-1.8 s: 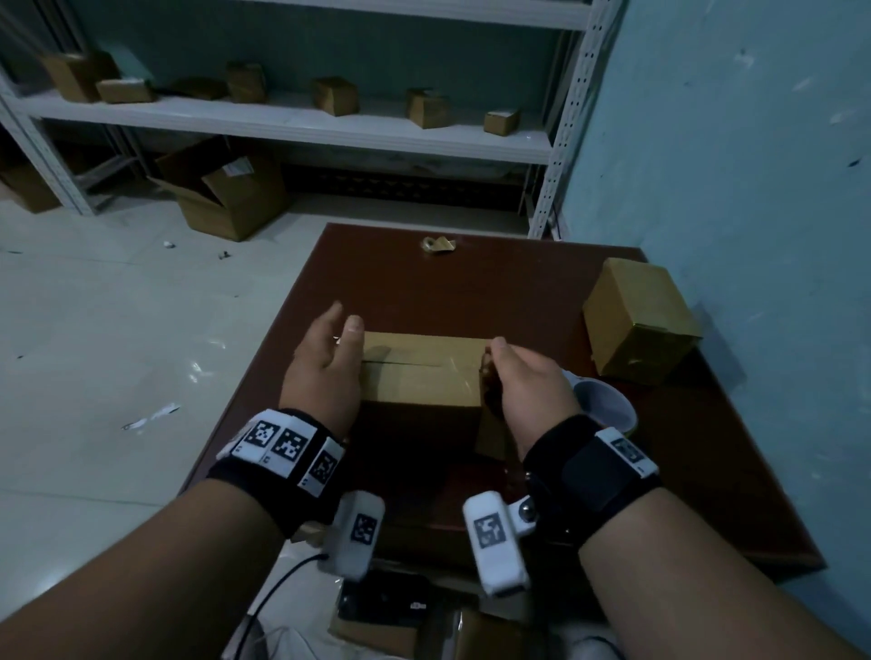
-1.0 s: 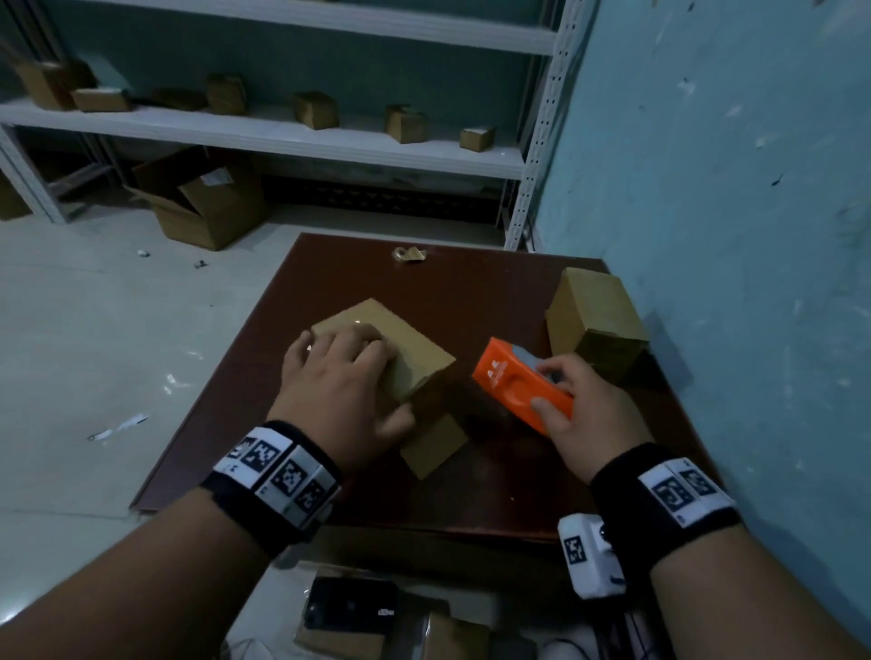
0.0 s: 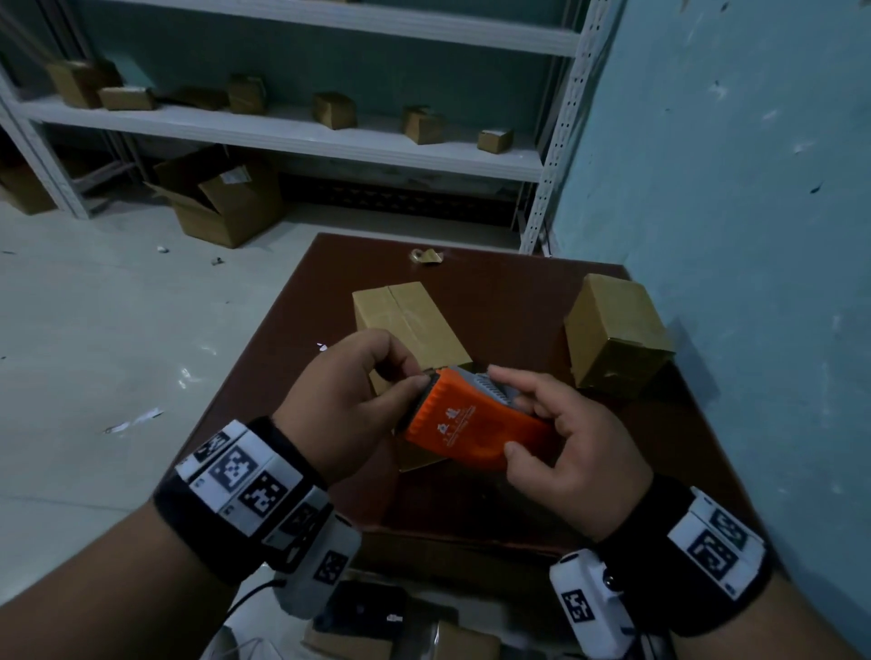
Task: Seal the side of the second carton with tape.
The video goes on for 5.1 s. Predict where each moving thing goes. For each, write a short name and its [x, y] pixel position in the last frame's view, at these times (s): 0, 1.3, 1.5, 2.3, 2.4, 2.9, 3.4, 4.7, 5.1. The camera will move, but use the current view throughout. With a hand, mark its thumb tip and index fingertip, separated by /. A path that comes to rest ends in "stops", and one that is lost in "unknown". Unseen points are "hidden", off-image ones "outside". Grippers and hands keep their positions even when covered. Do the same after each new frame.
small brown cardboard carton: [408, 347] [408, 347] [398, 340] [397, 320] [400, 321] [407, 344] [397, 363] [431, 386] [434, 388]
orange tape dispenser: [479, 416] [517, 362] [508, 352] [500, 342] [498, 342] [487, 353] [480, 377] [526, 399] [528, 400]
left hand: [426, 380]/[414, 381] [391, 387]/[374, 397] [390, 377]/[383, 385] [401, 377]/[387, 306] [409, 391]/[398, 301] [375, 403]/[390, 310] [356, 370]/[421, 331] [446, 429]/[454, 377] [444, 422]/[454, 381]
right hand: [497, 449]/[490, 367] [487, 400]/[517, 314] [478, 385]/[515, 311] [470, 370]/[500, 301] [468, 374]/[497, 302] [461, 387]/[490, 318] [465, 417]/[485, 329] [508, 439]/[520, 359] [507, 438]/[520, 356]

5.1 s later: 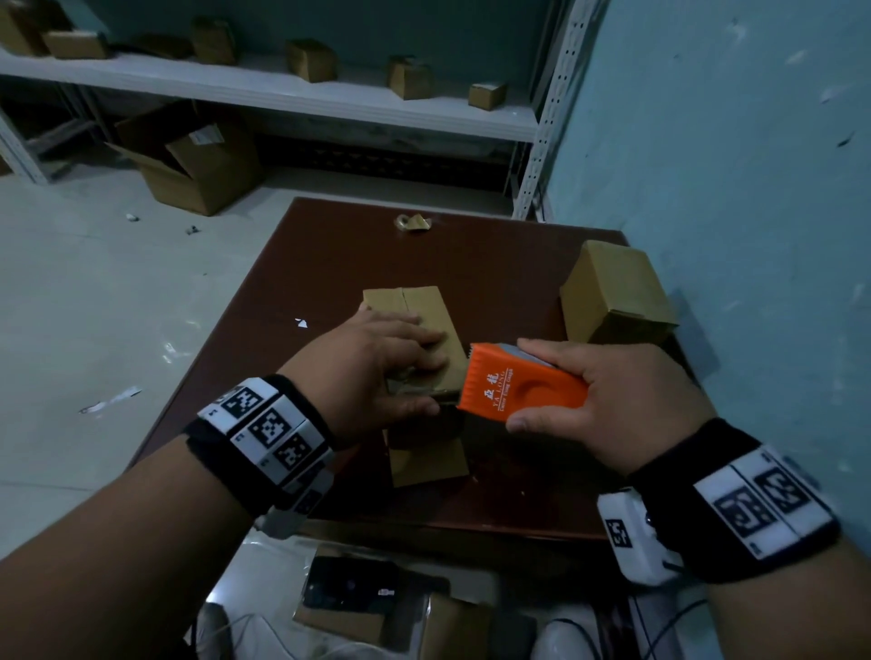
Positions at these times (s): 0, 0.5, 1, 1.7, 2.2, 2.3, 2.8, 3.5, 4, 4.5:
small brown cardboard carton: [419, 370] [417, 370] [417, 371] [412, 370] [415, 376] [416, 375] [422, 382] [420, 397] stops
orange tape dispenser: [524, 384] [554, 383] [558, 377] [610, 389] [586, 396] [586, 399] [499, 369] [529, 374] [560, 385] [560, 385]
left hand: [431, 405]/[442, 360] [424, 403]/[437, 365] [424, 403]/[437, 364] [415, 406]/[435, 360] [469, 405]/[426, 371] [465, 405]/[426, 376] [474, 424]/[434, 392] [442, 450]/[439, 403] [444, 450]/[443, 401] [445, 452]/[436, 401]
right hand: [500, 426]/[515, 333] [531, 427]/[542, 342] [535, 417]/[549, 335] [584, 425]/[597, 346] [554, 396]/[582, 357] [550, 396]/[582, 362] [474, 371]/[516, 366] [519, 378]/[542, 331] [496, 421]/[487, 418] [469, 392]/[472, 359]

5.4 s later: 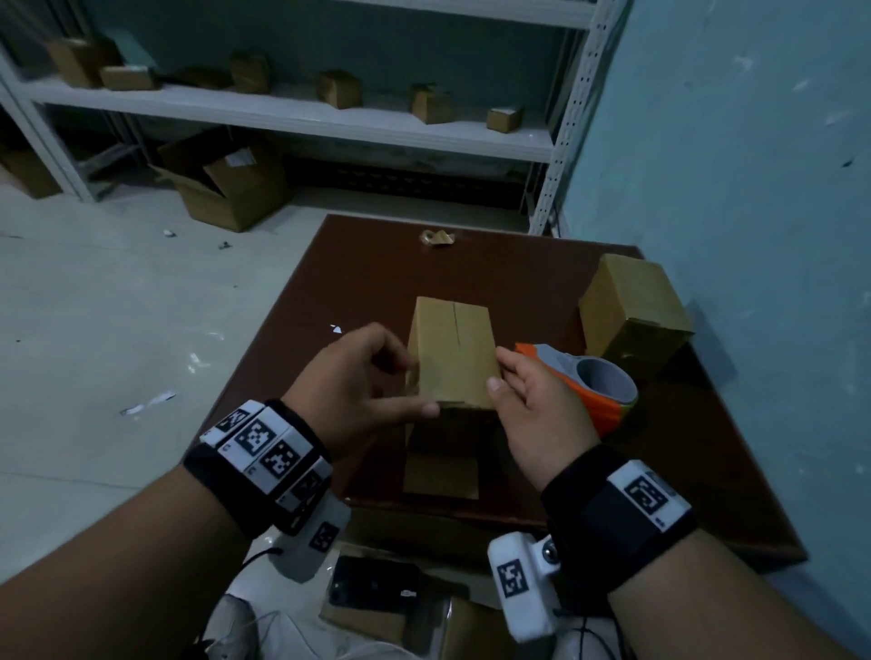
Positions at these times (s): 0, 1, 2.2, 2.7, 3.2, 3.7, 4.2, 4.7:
small brown cardboard carton: [452, 381] [433, 369] [418, 355] [428, 362] [427, 354] [426, 331] stops
orange tape dispenser: [582, 384] [582, 384] [582, 384] [547, 375] [557, 361] [531, 391] [516, 398] [513, 400]
left hand: [434, 417]/[408, 371] [401, 391]/[376, 382] [427, 386]/[389, 313] [450, 373]/[403, 331] [439, 383]/[436, 324] [467, 388]/[476, 367] [447, 401]/[457, 377] [452, 394]/[464, 380]
right hand: [490, 372]/[493, 338] [473, 366]/[487, 329] [483, 369]/[477, 332] [529, 392]/[570, 340] [562, 391]/[569, 314] [545, 431]/[534, 342] [531, 444]/[523, 346] [532, 448]/[526, 348]

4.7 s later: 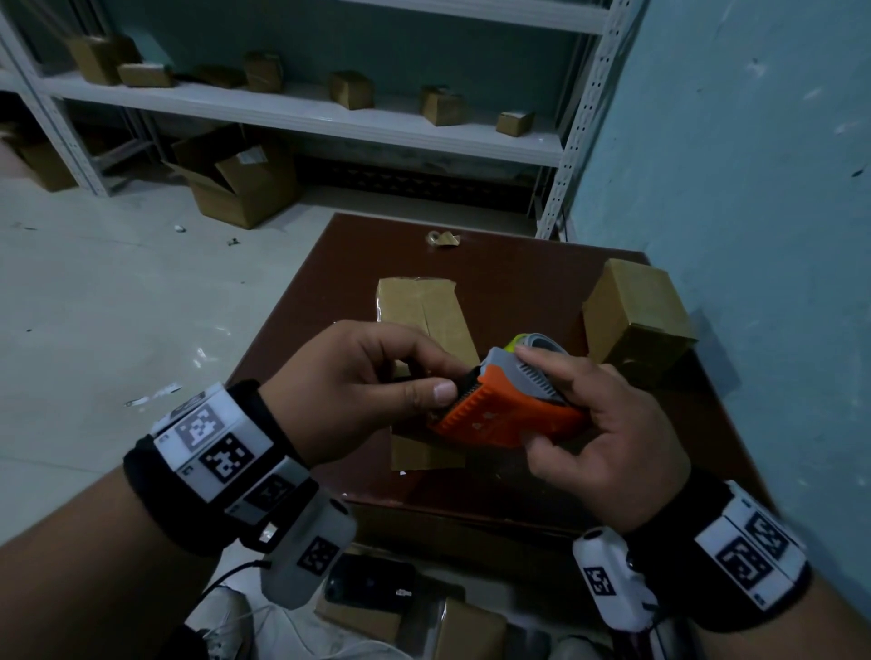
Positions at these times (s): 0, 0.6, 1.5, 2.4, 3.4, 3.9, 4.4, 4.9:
small brown cardboard carton: [426, 327] [426, 327] [426, 327] [426, 327] [399, 330] [404, 329] [419, 338] [428, 342]
orange tape dispenser: [509, 399] [498, 407] [534, 390] [519, 365] [503, 348] [506, 353] [541, 356] [508, 352]
left hand: [449, 392]/[462, 378] [451, 380]/[445, 376] [385, 379]/[385, 378] [371, 366]/[374, 342] [388, 340]/[367, 353] [427, 382]/[430, 357] [425, 379]/[432, 361] [434, 384]/[441, 367]
right hand: [528, 449]/[524, 348] [525, 454]/[519, 351] [536, 418]/[552, 346] [512, 389]/[538, 334] [498, 375]/[526, 324] [507, 363]/[524, 323] [526, 369]/[553, 333] [488, 359]/[522, 349]

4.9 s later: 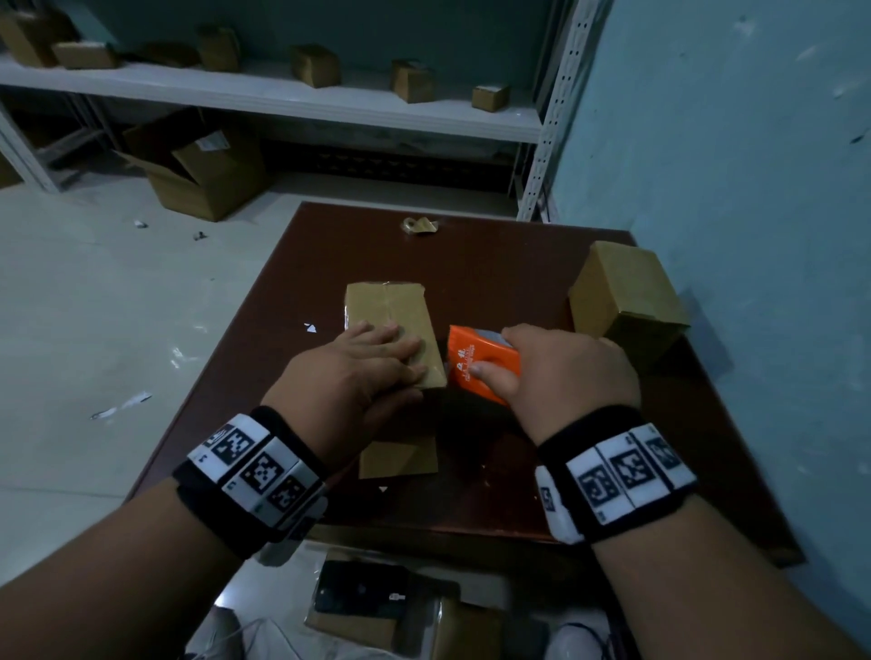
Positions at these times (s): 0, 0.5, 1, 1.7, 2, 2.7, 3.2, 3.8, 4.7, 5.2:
small brown cardboard carton: [397, 357] [422, 388] [419, 390] [423, 390] [421, 387] [417, 386] [416, 382] [403, 382] stops
orange tape dispenser: [490, 362] [511, 337] [497, 398] [523, 407] stops
left hand: [413, 393]/[420, 371] [435, 429]/[446, 404] [433, 435]/[440, 388] [434, 435]/[441, 398] [430, 430]/[435, 397] [429, 428]/[434, 394] [425, 427]/[433, 392] [351, 371]/[345, 384] [351, 409]/[342, 412] [378, 444]/[348, 430]
right hand: [471, 361]/[508, 347] [499, 337]/[527, 316] [505, 355]/[496, 352] [473, 401]/[469, 414] [471, 399]/[482, 384] [467, 414]/[456, 400] [444, 429]/[453, 429] [444, 383]/[455, 357] [429, 404]/[385, 375] [433, 400]/[388, 374]

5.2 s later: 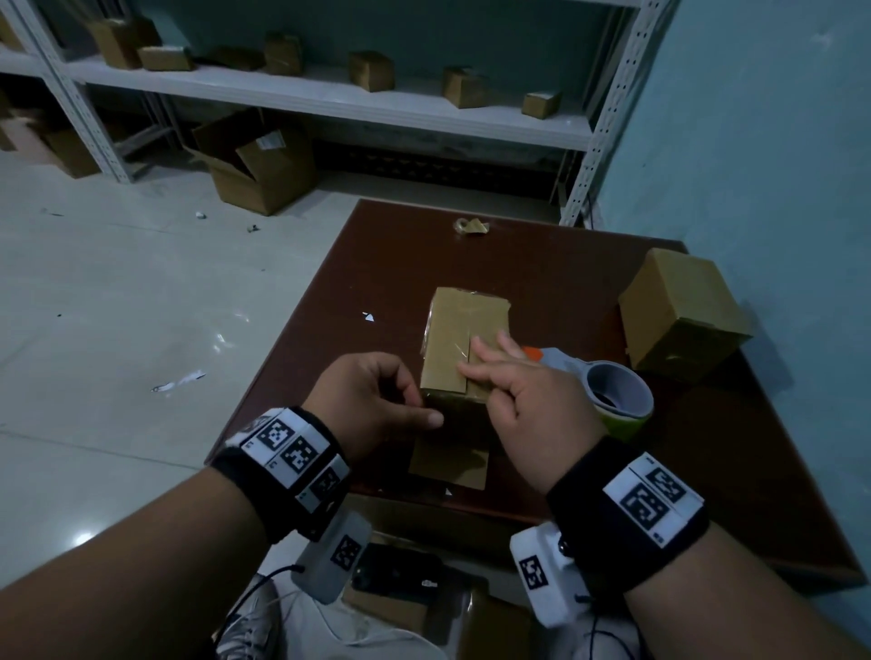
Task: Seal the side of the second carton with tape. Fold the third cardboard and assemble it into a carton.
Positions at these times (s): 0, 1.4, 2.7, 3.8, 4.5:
small brown cardboard carton: [463, 367] [441, 333] [457, 355] [460, 353] [460, 364]
left hand: [440, 426]/[412, 410] [352, 307]/[383, 319] [431, 335]/[421, 313] [449, 368]/[447, 323] [405, 299]/[379, 281]
right hand: [493, 389]/[452, 362] [542, 323]/[569, 292] [489, 363]/[507, 349] [507, 362]/[492, 335] [506, 372]/[492, 350]

